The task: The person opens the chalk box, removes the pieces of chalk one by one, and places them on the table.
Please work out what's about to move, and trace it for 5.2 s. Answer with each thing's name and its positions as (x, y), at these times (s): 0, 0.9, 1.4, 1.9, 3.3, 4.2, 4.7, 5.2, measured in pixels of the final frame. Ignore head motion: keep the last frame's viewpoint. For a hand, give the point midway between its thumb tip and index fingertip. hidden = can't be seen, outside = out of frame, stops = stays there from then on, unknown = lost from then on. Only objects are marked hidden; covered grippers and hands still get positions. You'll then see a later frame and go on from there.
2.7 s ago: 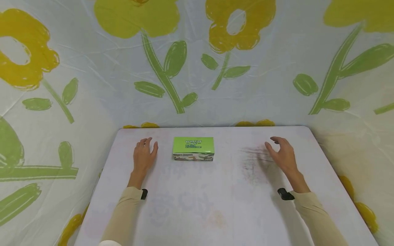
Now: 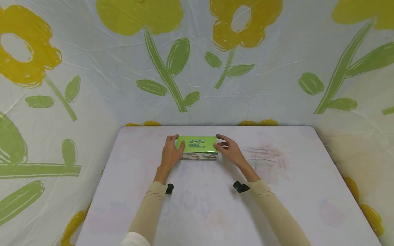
green cardboard chalk box: (197, 148) (199, 151) (202, 154) (204, 156) stops
left hand: (188, 139) (190, 147) (193, 153) (195, 155) stops
right hand: (222, 140) (224, 143) (227, 146) (229, 149) (213, 157) (214, 153) (213, 151) (213, 149)

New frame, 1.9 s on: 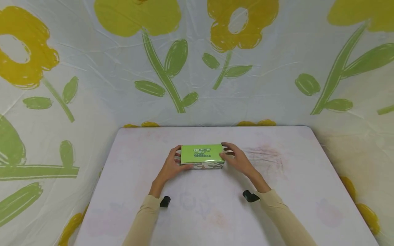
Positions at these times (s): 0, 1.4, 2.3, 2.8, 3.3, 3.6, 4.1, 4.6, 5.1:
right hand: (227, 149) (211, 158) (212, 154) (211, 151) (212, 149) (214, 147) (228, 145) (230, 146) (228, 140)

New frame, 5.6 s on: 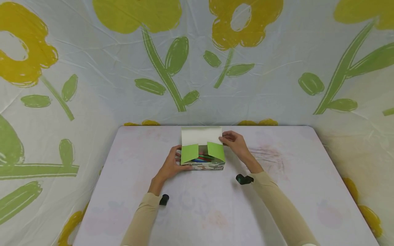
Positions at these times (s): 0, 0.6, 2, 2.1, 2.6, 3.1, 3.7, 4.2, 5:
left hand: (193, 157) (194, 156) (194, 156) (193, 156) (193, 158) (191, 159) (187, 161) stops
right hand: (227, 137) (226, 140) (230, 148) (229, 150) (226, 158) (231, 158) (235, 162) stops

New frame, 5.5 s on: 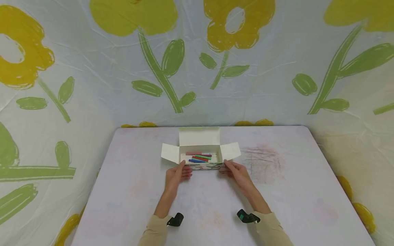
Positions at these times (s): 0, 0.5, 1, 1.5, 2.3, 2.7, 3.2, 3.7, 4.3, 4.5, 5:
green chalk stick: (203, 157) (203, 157) (203, 157) (203, 157) (201, 158) (201, 158) (206, 152) (213, 145) (231, 137) (237, 137) (247, 144)
right hand: (229, 163) (222, 161) (215, 150) (208, 153) (206, 158) (207, 159) (210, 150) (219, 142) (238, 134) (245, 133) (255, 140)

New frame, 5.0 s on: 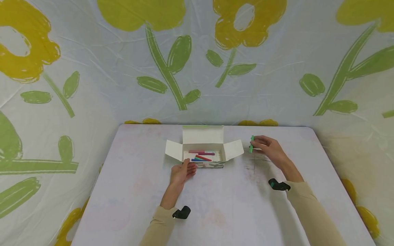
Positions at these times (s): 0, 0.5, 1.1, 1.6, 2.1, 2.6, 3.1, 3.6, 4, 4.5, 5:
green chalk stick: (252, 144) (255, 155) (253, 157) stops
right hand: (259, 140) (262, 151) (262, 154) (264, 144) (255, 134) (237, 134) (221, 141) (212, 150) (209, 156) stops

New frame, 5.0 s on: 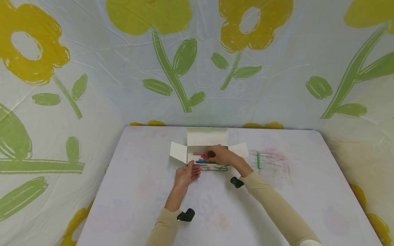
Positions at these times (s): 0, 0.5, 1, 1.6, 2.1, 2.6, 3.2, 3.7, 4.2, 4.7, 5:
red chalk stick: (206, 158) (209, 152) (226, 143) (245, 137) (260, 141) (265, 151) (265, 160) stops
right hand: (213, 160) (218, 153) (231, 144) (252, 136) (267, 141) (272, 150) (271, 159) (273, 154) (270, 145) (259, 137) (246, 137)

